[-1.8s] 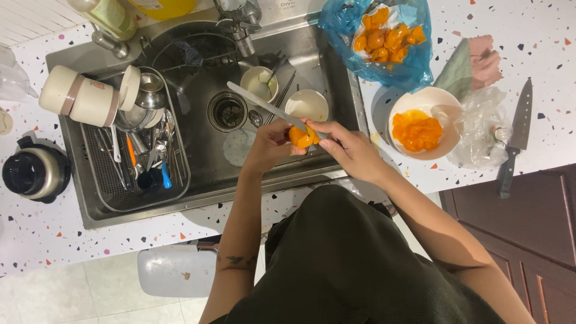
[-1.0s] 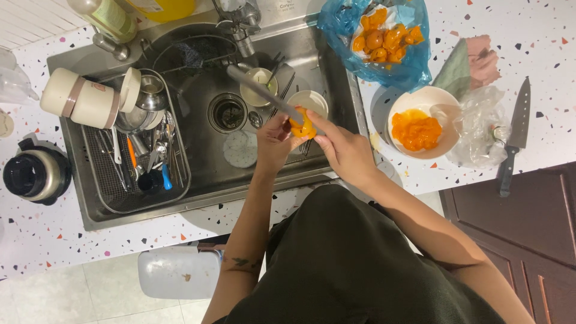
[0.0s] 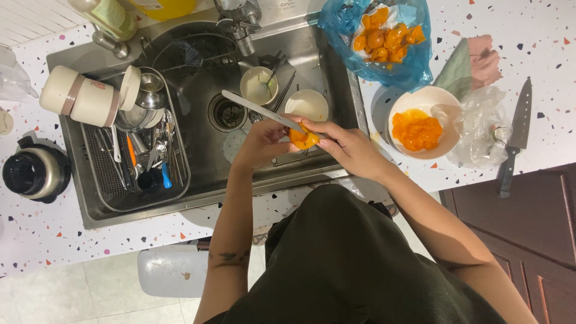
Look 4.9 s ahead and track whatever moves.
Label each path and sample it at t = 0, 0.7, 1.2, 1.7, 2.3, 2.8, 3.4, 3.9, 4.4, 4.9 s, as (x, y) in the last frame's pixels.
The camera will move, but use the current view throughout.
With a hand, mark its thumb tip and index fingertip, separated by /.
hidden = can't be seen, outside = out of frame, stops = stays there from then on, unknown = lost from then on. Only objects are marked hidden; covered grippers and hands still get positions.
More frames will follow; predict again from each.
long narrow knife with dark handle: (290, 123) (290, 121) (289, 118) (282, 105) (314, 97) (393, 31) (287, 114) stops
small orange fruit: (302, 136) (303, 118) (302, 124) (301, 130) (304, 121) (296, 117) (294, 112) (295, 120) (296, 128) (297, 130)
curled strip of orange peel: hidden (318, 141) (319, 140) (323, 136) (332, 114) (413, 27) (429, 24) stops
left hand: (299, 149)/(301, 121) (292, 126)/(292, 110) (291, 128)/(289, 120) (293, 131)/(290, 119) (293, 123)/(296, 108) (286, 124)/(290, 106) (284, 120)/(285, 102) (284, 125)/(286, 109) (283, 128)/(289, 115) (284, 124)/(290, 114)
right hand: (322, 139)/(304, 124) (327, 139)/(313, 113) (324, 141)/(311, 123) (320, 134)/(309, 115) (333, 115)/(323, 108) (400, 23)/(378, 36) (314, 133)/(303, 105) (317, 131)/(304, 107) (318, 132)/(305, 119) (320, 129)/(307, 122)

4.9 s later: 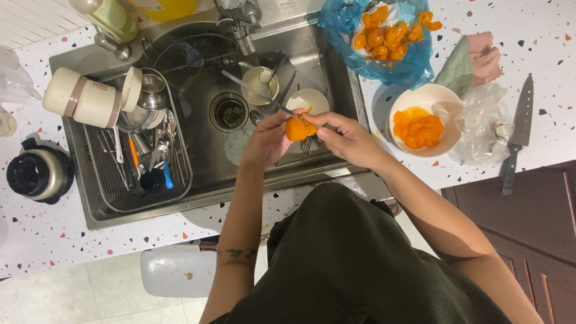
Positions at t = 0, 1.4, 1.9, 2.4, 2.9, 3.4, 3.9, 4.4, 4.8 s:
small orange fruit: (298, 129) (296, 115) (299, 110) (299, 113) (296, 114) (301, 108) stops
left hand: (285, 123)/(291, 113) (293, 126)/(292, 113) (296, 115)/(291, 103) (292, 122)/(291, 97) (290, 119)/(289, 95) (301, 123)/(291, 99) (304, 125)/(290, 101) (305, 125)/(289, 103) (307, 125)/(288, 107)
right hand: (321, 127)/(308, 120) (316, 126)/(303, 106) (320, 130)/(309, 109) (321, 131)/(307, 107) (324, 126)/(309, 113) (322, 136)/(313, 106) (317, 133)/(306, 109) (312, 132)/(306, 102) (312, 125)/(305, 102)

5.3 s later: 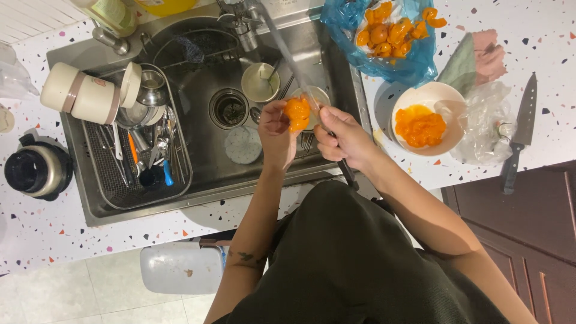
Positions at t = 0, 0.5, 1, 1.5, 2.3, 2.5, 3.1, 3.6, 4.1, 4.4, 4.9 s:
long narrow knife with dark handle: (303, 87) (287, 95) (297, 97) (296, 95) outside (399, 5) (401, 2) outside (430, 7) outside outside
small orange fruit: (297, 110) (293, 107) (292, 111) (299, 105) (406, 21) (396, 28) (388, 27) (403, 24) (404, 29) (403, 23) (399, 19)
left hand: (306, 121)/(285, 106) (302, 119)/(280, 106) (296, 124)/(277, 108) (286, 129)/(286, 116) (401, 11)/(404, 13) (386, 19)/(386, 14) (379, 28)/(377, 10) (387, 29)/(389, 12) (394, 26)/(395, 16) (399, 25)/(394, 16) (400, 25)/(392, 13)
right hand: (327, 108)/(314, 112) (313, 125)/(307, 97) (318, 115)/(304, 102) (320, 114)/(308, 97) (422, 31)/outside (416, 42)/outside (421, 38)/(426, 1) (459, 14)/(438, 1) (449, 19)/(432, 8) (448, 14)/(428, 6) outside/(438, 5)

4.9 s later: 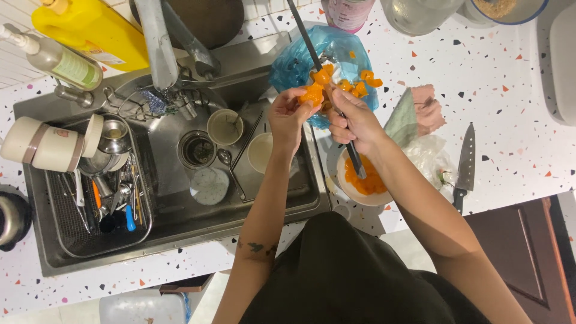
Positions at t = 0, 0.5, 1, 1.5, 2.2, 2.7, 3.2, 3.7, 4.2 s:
long narrow knife with dark handle: (323, 79) (346, 83) (307, 97) (319, 91) (336, 81) (373, 122) (359, 161) (364, 146) (353, 129)
small orange fruit: (311, 96) (304, 96) (310, 94) (310, 99) (315, 99) (355, 137) (345, 166) (298, 78) (296, 70)
left hand: (313, 102)/(304, 92) (302, 101)/(296, 91) (302, 99)/(297, 93) (306, 103)/(302, 94) (303, 105)/(302, 94) (351, 149)/(347, 128) (343, 171)/(344, 152) (292, 76)/(299, 76) (290, 66)/(289, 71)
right hand: (339, 86)/(330, 94) (350, 82)/(345, 93) (327, 112)/(321, 85) (331, 101)/(321, 88) (348, 98)/(345, 81) (382, 138)/(368, 143) (367, 172)/(356, 175) (374, 165)/(363, 153) (360, 151)/(355, 139)

